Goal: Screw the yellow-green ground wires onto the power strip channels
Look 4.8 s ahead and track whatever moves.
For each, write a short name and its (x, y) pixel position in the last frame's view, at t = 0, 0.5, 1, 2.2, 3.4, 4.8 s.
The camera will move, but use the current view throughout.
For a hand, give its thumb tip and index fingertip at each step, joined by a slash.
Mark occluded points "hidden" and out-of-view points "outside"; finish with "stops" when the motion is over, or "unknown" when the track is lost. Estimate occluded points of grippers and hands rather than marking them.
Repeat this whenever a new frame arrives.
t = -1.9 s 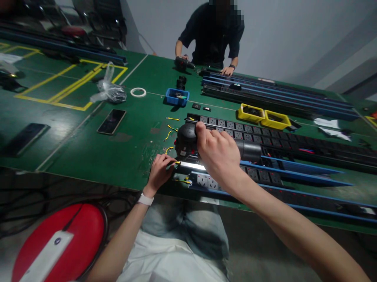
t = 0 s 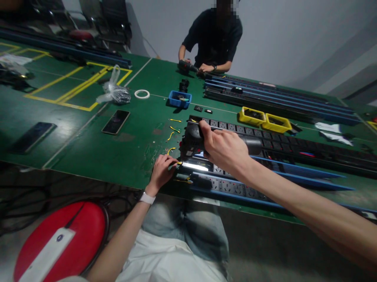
black cordless drill: (194, 138) (193, 139) (197, 138) (188, 139) (195, 142) (261, 134)
right hand: (208, 143)/(200, 123) (200, 152)/(195, 123) (206, 147)/(196, 122) (200, 137)/(184, 120) (208, 143)/(190, 128) (254, 147)/(283, 121)

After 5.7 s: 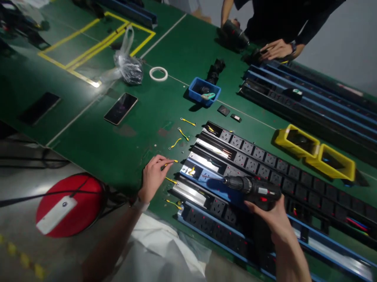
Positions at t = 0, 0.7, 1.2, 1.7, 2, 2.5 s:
black cordless drill: (260, 193) (256, 191) (253, 196) (254, 196) (255, 197) (260, 205)
yellow-green ground wire: (171, 162) (172, 174) (178, 175) (183, 176) (184, 176) (190, 181)
left hand: (172, 164)/(174, 161) (175, 180)/(173, 169) (192, 181)/(190, 171) (194, 175)/(190, 170) (195, 176)/(191, 170) (190, 174)/(186, 167)
right hand: (244, 200)/(265, 188) (240, 201)/(266, 194) (238, 206)/(263, 194) (239, 205)/(264, 193) (240, 205)/(266, 195) (237, 210)/(269, 203)

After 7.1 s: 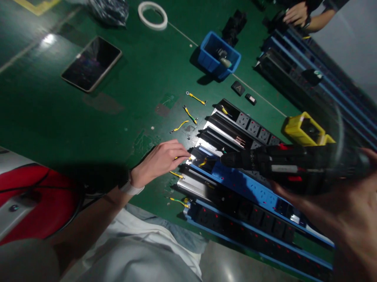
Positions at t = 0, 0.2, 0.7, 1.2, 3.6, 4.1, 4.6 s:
black cordless drill: (295, 167) (290, 165) (284, 164) (283, 165) hidden hidden outside
yellow-green ground wire: (187, 159) (186, 159) (186, 158) (186, 158) (170, 190) (169, 205) (171, 202)
left hand: (188, 158)/(191, 158) (186, 158)/(190, 158) (187, 158)/(190, 158) (187, 158)/(190, 157) (208, 195)/(207, 186) (206, 219)/(204, 199) (206, 215)/(204, 203)
right hand: (267, 194)/(344, 145) (263, 189)/(342, 144) (259, 184)/(332, 146) (261, 185)/(333, 146) unknown

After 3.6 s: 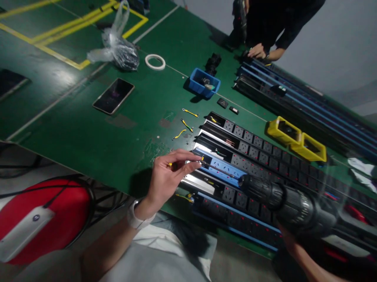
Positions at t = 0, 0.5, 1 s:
yellow-green ground wire: (177, 164) (177, 172) (178, 172)
left hand: (201, 164)/(200, 160) (199, 175)/(199, 169) (200, 176)/(199, 173)

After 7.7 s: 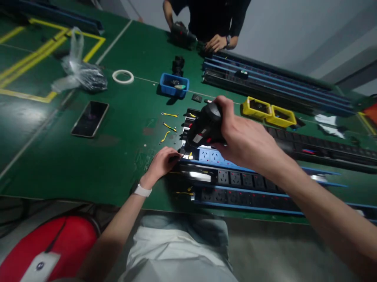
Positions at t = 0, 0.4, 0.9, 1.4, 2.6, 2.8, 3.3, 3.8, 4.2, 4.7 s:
black cordless drill: (206, 127) (201, 130) (203, 142) (208, 145) (202, 148) (202, 146) (201, 145) (197, 149) (199, 145) (201, 144)
right hand: (218, 141)/(215, 101) (211, 141)/(205, 98) (216, 146)/(202, 114) (228, 147)/(212, 116) (226, 149)/(203, 121) (215, 157)/(202, 120) (218, 154)/(207, 119) (211, 153)/(193, 125) (218, 146)/(199, 118) (219, 146)/(200, 117)

